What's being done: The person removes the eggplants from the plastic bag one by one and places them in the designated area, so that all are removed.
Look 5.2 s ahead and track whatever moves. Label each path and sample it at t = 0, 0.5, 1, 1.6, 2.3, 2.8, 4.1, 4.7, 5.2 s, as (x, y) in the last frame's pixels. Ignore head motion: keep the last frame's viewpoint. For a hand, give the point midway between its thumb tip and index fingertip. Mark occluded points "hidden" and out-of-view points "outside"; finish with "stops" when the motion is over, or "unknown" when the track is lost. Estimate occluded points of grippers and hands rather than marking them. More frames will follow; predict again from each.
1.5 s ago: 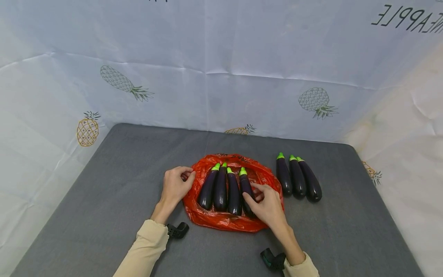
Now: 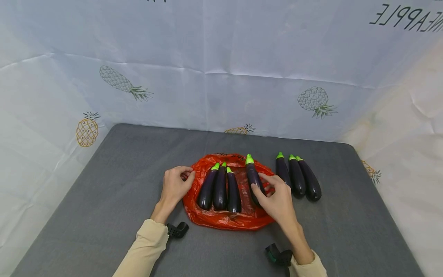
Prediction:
purple eggplant with green stem: (254, 181) (265, 176) (278, 171) (297, 169) (321, 167) (322, 171) (322, 176) stops
right hand: (256, 182) (267, 178) (281, 173) (302, 169) (327, 167) (330, 170) (327, 177) stops

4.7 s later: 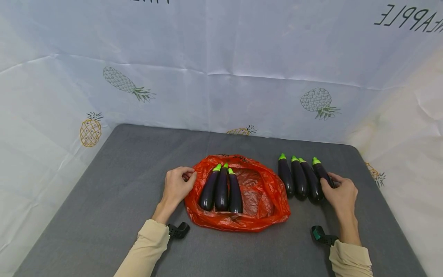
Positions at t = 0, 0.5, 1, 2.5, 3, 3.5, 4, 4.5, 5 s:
right hand: (330, 178) (331, 178) (333, 178) (307, 169) (288, 170) (270, 174) (256, 179) (243, 183) (238, 188)

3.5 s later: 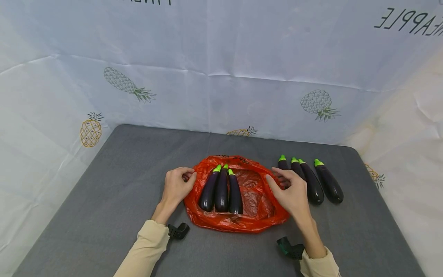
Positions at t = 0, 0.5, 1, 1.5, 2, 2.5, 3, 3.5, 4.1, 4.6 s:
purple eggplant with green stem: (235, 193) (235, 193) (235, 193) (235, 193) (235, 193) (235, 192) (235, 192) (236, 190) (240, 188) (249, 183)
right hand: (270, 175) (256, 180) (243, 184) (238, 189) (234, 193) (234, 193) (235, 193) (237, 191) (240, 188) (249, 181)

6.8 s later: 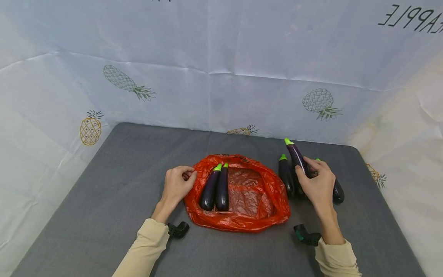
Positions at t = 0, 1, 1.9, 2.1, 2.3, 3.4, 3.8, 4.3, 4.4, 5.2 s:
purple eggplant with green stem: (300, 164) (337, 166) (343, 174) (341, 174) (339, 175) (335, 176) stops
right hand: (304, 163) (344, 165) (350, 174) (348, 175) (347, 176) (343, 176) (342, 173) (331, 167) (327, 166) (306, 165)

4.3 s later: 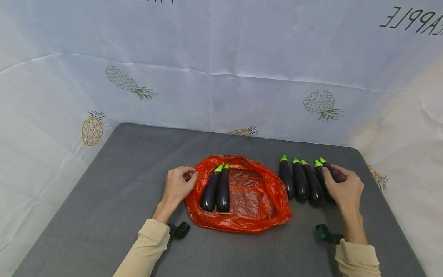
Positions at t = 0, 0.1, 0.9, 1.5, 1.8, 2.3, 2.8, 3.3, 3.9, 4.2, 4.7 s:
right hand: (332, 168) (328, 167) (307, 166) (294, 167) (282, 169) (267, 173) (252, 177) (236, 182) (225, 187) stops

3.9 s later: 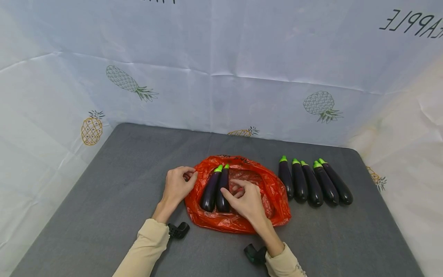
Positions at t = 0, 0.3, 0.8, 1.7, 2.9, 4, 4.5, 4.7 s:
purple eggplant with green stem: (224, 189) (223, 189) (223, 189) (232, 182) (270, 194) (300, 223) (304, 232) (303, 232)
right hand: (225, 187) (222, 188) (222, 189) (233, 183) (273, 196) (304, 226) (309, 237) (308, 237)

